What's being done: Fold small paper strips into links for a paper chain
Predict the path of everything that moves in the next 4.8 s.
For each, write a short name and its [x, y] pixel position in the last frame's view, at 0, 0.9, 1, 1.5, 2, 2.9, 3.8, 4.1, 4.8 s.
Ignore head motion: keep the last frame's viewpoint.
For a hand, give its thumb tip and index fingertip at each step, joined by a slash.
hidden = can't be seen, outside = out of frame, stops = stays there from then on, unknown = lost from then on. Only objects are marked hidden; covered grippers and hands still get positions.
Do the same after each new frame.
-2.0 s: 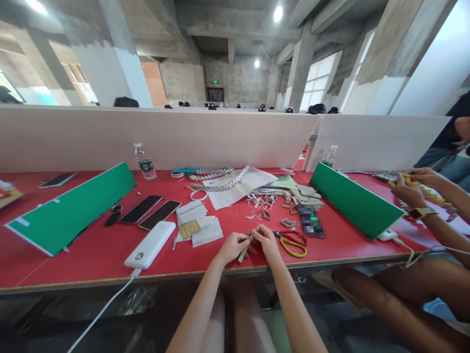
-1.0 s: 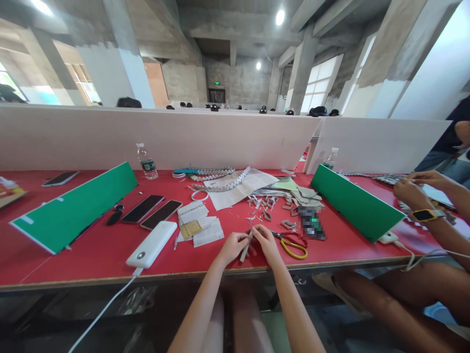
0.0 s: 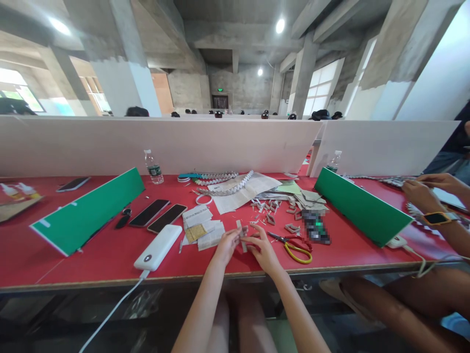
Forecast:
left hand: [242, 229]/[245, 228] [244, 230]/[247, 227] [244, 230]/[246, 226] [242, 229]/[245, 225] [247, 232]/[249, 237] [249, 233]/[247, 234] [250, 235]/[251, 235] [251, 236]/[247, 236] [254, 242]/[249, 236]
right hand: [252, 247]/[241, 239] [252, 246]/[243, 244] [251, 247]/[243, 244] [248, 244]/[242, 242] [250, 241]/[248, 243] [251, 238]/[251, 244] [250, 238]/[253, 244] [254, 237]/[257, 240] [252, 236]/[257, 244]

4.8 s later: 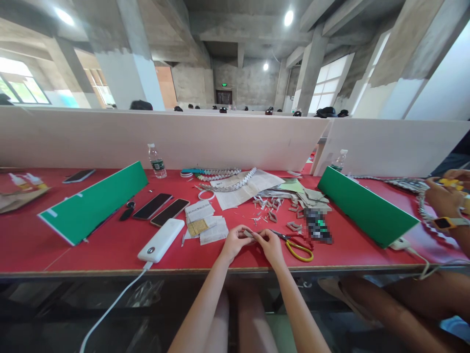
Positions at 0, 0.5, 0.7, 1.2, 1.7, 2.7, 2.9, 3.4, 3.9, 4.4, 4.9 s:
left hand: [256, 238]/[251, 233] [248, 233]/[244, 230] [251, 235]/[247, 231] [251, 235]/[251, 234] [252, 237]/[252, 236] [254, 240]/[252, 238] [253, 238]/[253, 237] [248, 235]/[250, 232] [253, 244]/[257, 233] [251, 241]/[253, 225] [249, 238]/[251, 236]
right hand: [254, 233]/[259, 240] [253, 235]/[250, 234] [254, 235]/[252, 234] [256, 234]/[253, 235] [258, 232]/[254, 235] [257, 233]/[255, 236] [256, 235]/[257, 241] [253, 237]/[251, 241] [251, 240]/[251, 242] [253, 239]/[250, 237] [255, 237]/[253, 238]

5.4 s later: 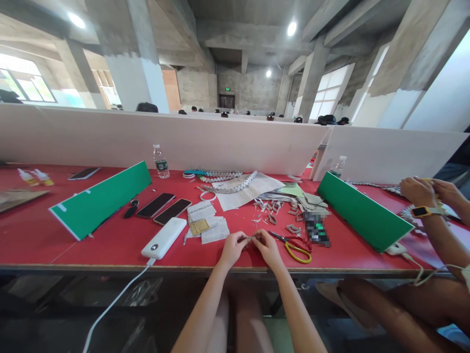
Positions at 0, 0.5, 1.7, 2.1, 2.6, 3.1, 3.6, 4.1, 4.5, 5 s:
folded grey paper strip: [250, 238] [251, 238] [259, 234] [258, 234] [259, 233] hidden hidden hidden hidden hidden
yellow and white paper slip: [199, 227] [199, 227] [199, 227] [201, 223] [204, 222] [251, 241] stops
left hand: [250, 239]/[248, 244] [250, 239]/[250, 245] [227, 229]/[229, 225] [206, 228]/[208, 226] [208, 224]/[212, 222] [246, 254]/[251, 253] [243, 234]/[242, 236] [244, 248]/[250, 247] [246, 250]/[250, 242] [257, 258]/[250, 242]
right hand: [253, 239]/[253, 238] [254, 237]/[255, 242] [259, 236]/[255, 235] [260, 235]/[256, 235] [260, 235]/[256, 234] [270, 234]/[266, 229] [257, 236]/[259, 240] stops

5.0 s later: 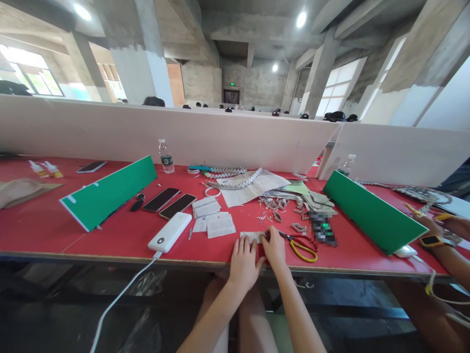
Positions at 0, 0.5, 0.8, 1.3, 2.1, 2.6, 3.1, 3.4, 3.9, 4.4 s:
left hand: [262, 255]/[255, 239] [268, 261]/[261, 241] [267, 258]/[262, 241] [263, 253]/[262, 241] [260, 252]/[262, 240] [252, 243]/[253, 241] [254, 242]/[253, 240] [252, 238]/[252, 240] stops
right hand: [265, 235]/[265, 236] [266, 237]/[267, 230] [268, 240]/[265, 232] [275, 246]/[266, 234] [328, 234]/[332, 216] [264, 241]/[259, 239] [261, 242]/[261, 243] [262, 239]/[261, 242] [263, 239]/[262, 241] [267, 238]/[265, 240]

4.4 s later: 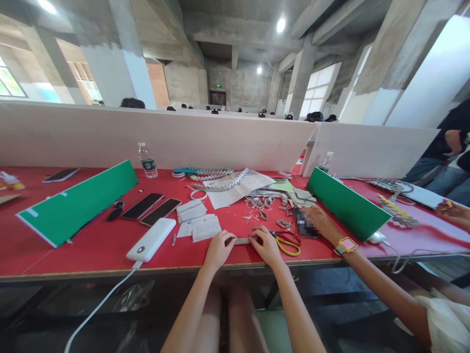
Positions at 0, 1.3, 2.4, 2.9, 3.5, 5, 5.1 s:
left hand: [236, 238]/[238, 241] [236, 237]/[238, 239] [252, 256]/[248, 239] [251, 252]/[248, 238] [249, 247]/[252, 236] stops

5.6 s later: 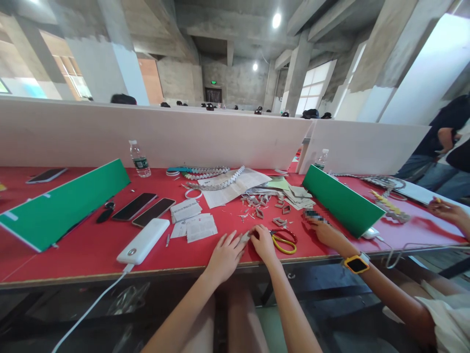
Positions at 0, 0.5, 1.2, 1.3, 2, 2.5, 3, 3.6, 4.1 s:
left hand: [243, 250]/[249, 241] [235, 258]/[241, 250] [225, 269]/[235, 256] [225, 270]/[234, 257] [236, 240]/[235, 237] [234, 240]/[236, 239] [233, 238]/[235, 238] stops
right hand: [254, 235]/[251, 236] [254, 236]/[250, 236] [253, 236]/[250, 236] [253, 236]/[250, 236] [252, 236]/[248, 235] [244, 240]/[244, 239] [244, 239]/[243, 240] stops

